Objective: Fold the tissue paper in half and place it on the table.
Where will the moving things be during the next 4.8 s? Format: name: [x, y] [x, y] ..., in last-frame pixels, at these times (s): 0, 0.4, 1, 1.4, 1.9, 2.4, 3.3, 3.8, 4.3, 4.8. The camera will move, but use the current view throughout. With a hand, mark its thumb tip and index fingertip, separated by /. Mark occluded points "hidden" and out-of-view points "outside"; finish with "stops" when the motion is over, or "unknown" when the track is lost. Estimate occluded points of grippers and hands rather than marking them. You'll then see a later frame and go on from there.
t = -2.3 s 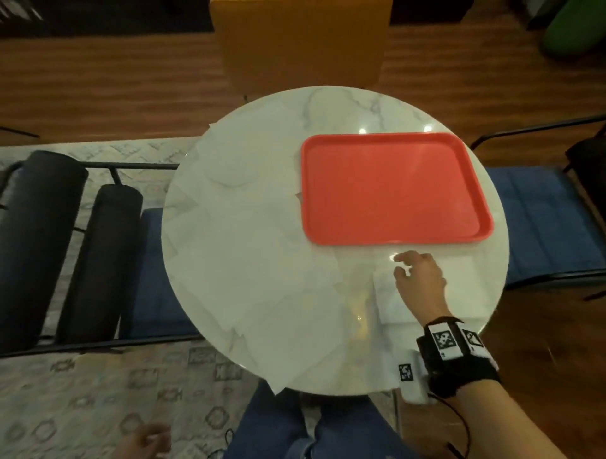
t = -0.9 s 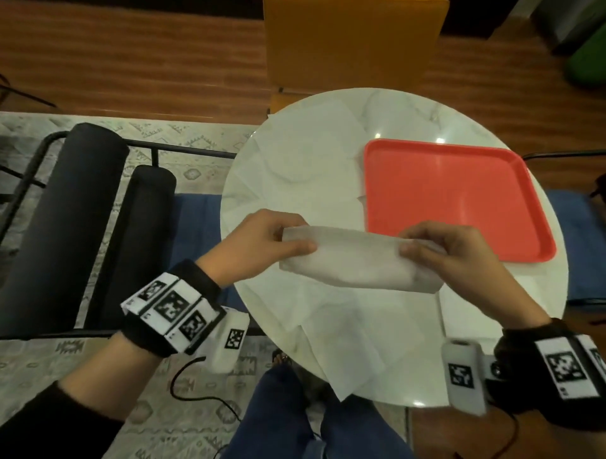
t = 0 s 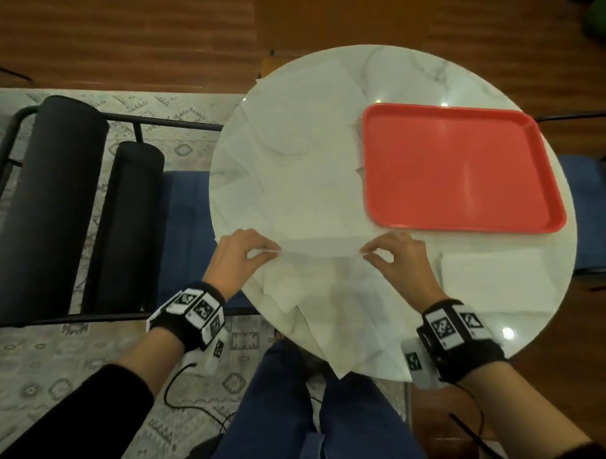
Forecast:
white tissue sheet: [320, 252] [320, 271] [314, 270] [327, 269] [327, 267] [372, 244] [482, 283] [498, 281] stops
white tissue sheet: hidden hidden hidden hidden hidden hidden [347, 251] [347, 251] [328, 236] [309, 220]
left hand: [276, 253]/[280, 250] [258, 285]/[281, 281] [308, 276]/[296, 243] [304, 268]/[294, 245] [306, 248]/[300, 241] [364, 228]/[365, 231] [302, 283]/[307, 279] unknown
right hand: [365, 256]/[362, 253] [378, 290]/[359, 286] [324, 267]/[328, 240] [356, 262]/[364, 237] [354, 264]/[363, 237] [400, 243]/[402, 237] [544, 275]/[542, 279] unknown

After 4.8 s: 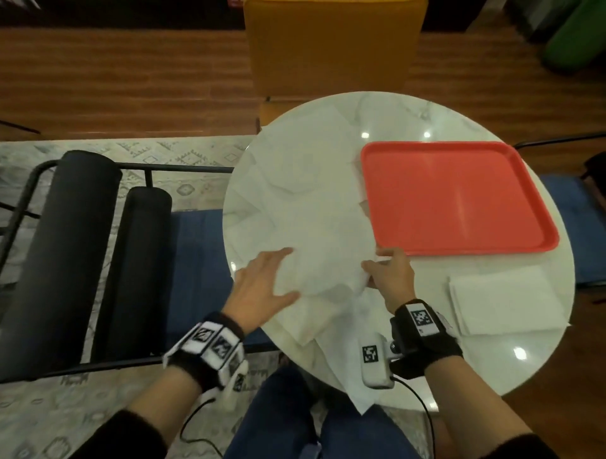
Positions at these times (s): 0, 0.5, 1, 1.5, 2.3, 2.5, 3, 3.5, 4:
white tissue sheet: [322, 254] [331, 276] [340, 304] [357, 292] [349, 294] [350, 294] [342, 289] [352, 290] [357, 295]
left hand: [301, 292]/[293, 249] [329, 261]/[336, 254] [300, 314]/[302, 315] [327, 273]/[322, 246] [325, 315]/[322, 283] [337, 321]/[332, 286] [306, 314]/[302, 291] [342, 318]/[341, 305] [344, 319]/[349, 292]
right hand: [366, 262]/[378, 252] [341, 289]/[346, 245] [383, 333]/[368, 326] [393, 308]/[398, 310] [389, 344]/[398, 313] [375, 333]/[388, 303] [356, 331]/[363, 303] [355, 312]/[359, 307] [364, 316]/[364, 300]

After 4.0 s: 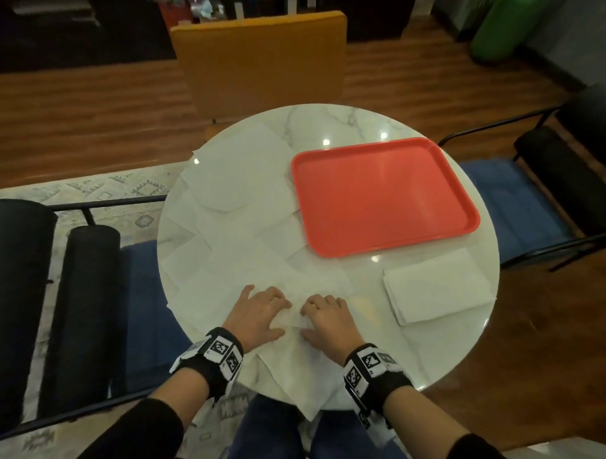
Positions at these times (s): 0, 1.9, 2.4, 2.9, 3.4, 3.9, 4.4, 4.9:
white tissue sheet: [296, 303] [445, 281] stops
white tissue sheet: [303, 364] [303, 364] [321, 350] [369, 361] [312, 319] [283, 316] [283, 336] [279, 336]
left hand: [285, 329]/[289, 301] outside [218, 407]/[223, 401] [371, 325]/[377, 276] [266, 319]/[268, 315] [242, 297]/[241, 293] [215, 365]/[242, 345] [273, 343]/[262, 319]
right hand: [304, 323]/[305, 307] [414, 282]/[408, 271] [355, 316]/[362, 318] [383, 318]/[360, 296] [355, 284]/[352, 279] [314, 272]/[313, 273] [336, 342]/[320, 343] [275, 336]/[273, 307]

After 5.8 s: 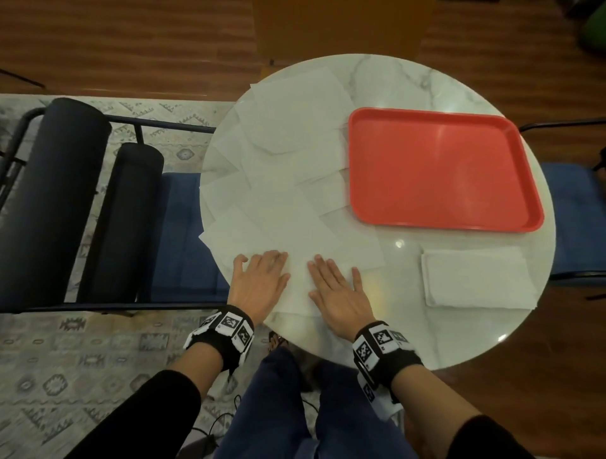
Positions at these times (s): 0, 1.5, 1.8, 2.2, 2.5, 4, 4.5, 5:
white tissue sheet: [298, 287] [476, 281] [484, 283] stops
white tissue sheet: hidden [288, 243] [288, 243] [288, 243] hidden [292, 247] [299, 263] [294, 267]
left hand: [284, 275]/[280, 260] [275, 297]/[281, 299] unknown
right hand: [313, 290]/[313, 261] [529, 269]/[531, 258] unknown

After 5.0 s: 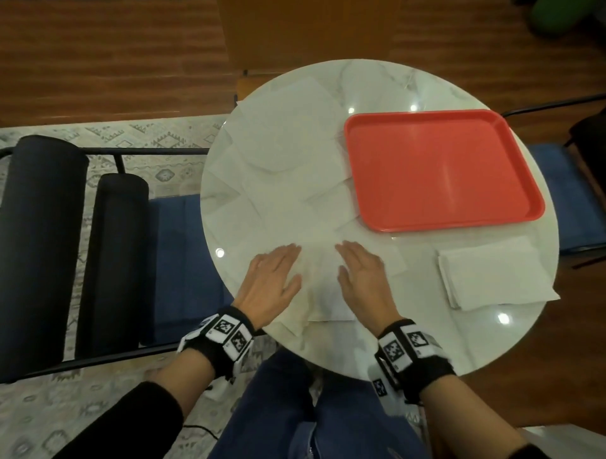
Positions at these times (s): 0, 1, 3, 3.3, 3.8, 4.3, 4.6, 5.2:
white tissue sheet: [320, 292] [318, 295] [502, 277] stops
white tissue sheet: hidden hidden hidden [312, 256] [346, 274] [317, 266] [315, 282] [309, 285]
left hand: [299, 275]/[301, 247] [303, 284]/[298, 263] unknown
right hand: [342, 268]/[337, 246] [332, 282]/[334, 256] unknown

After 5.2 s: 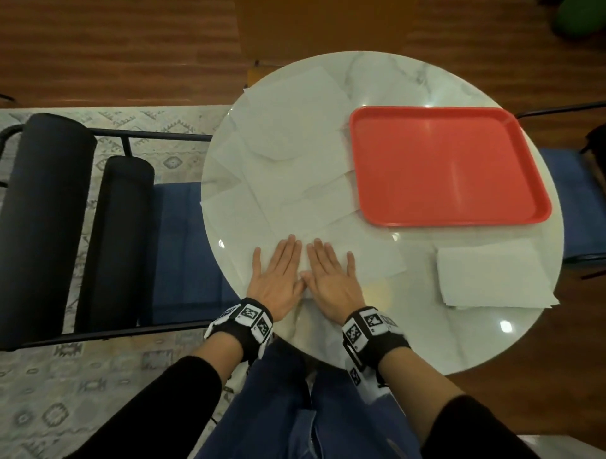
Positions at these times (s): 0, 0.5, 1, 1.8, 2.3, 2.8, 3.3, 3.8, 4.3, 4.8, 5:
white tissue sheet: [305, 274] [324, 273] [320, 271] [484, 278] [494, 277] stops
white tissue sheet: [365, 254] [365, 254] [365, 254] [365, 254] [365, 254] [356, 263] [351, 278] [389, 279] [316, 260] [320, 273] [321, 274]
left hand: [303, 273]/[296, 242] [305, 276]/[296, 242] [319, 254]/[317, 251] [381, 257]/[384, 257] [277, 350]/[286, 346] [281, 297]/[286, 292] [368, 245]/[380, 228] [351, 263]/[343, 258] [279, 229]/[274, 227] [277, 301]/[289, 292] [250, 287]/[282, 273]
right hand: [307, 270]/[312, 244] [353, 265]/[363, 241] [336, 265]/[339, 237] [531, 263]/[527, 265] [449, 239]/[440, 231] [393, 260]/[395, 259] [382, 280]/[386, 280] [420, 254]/[414, 237] [350, 222]/[349, 222] [372, 282]/[360, 279] [381, 274]/[358, 259]

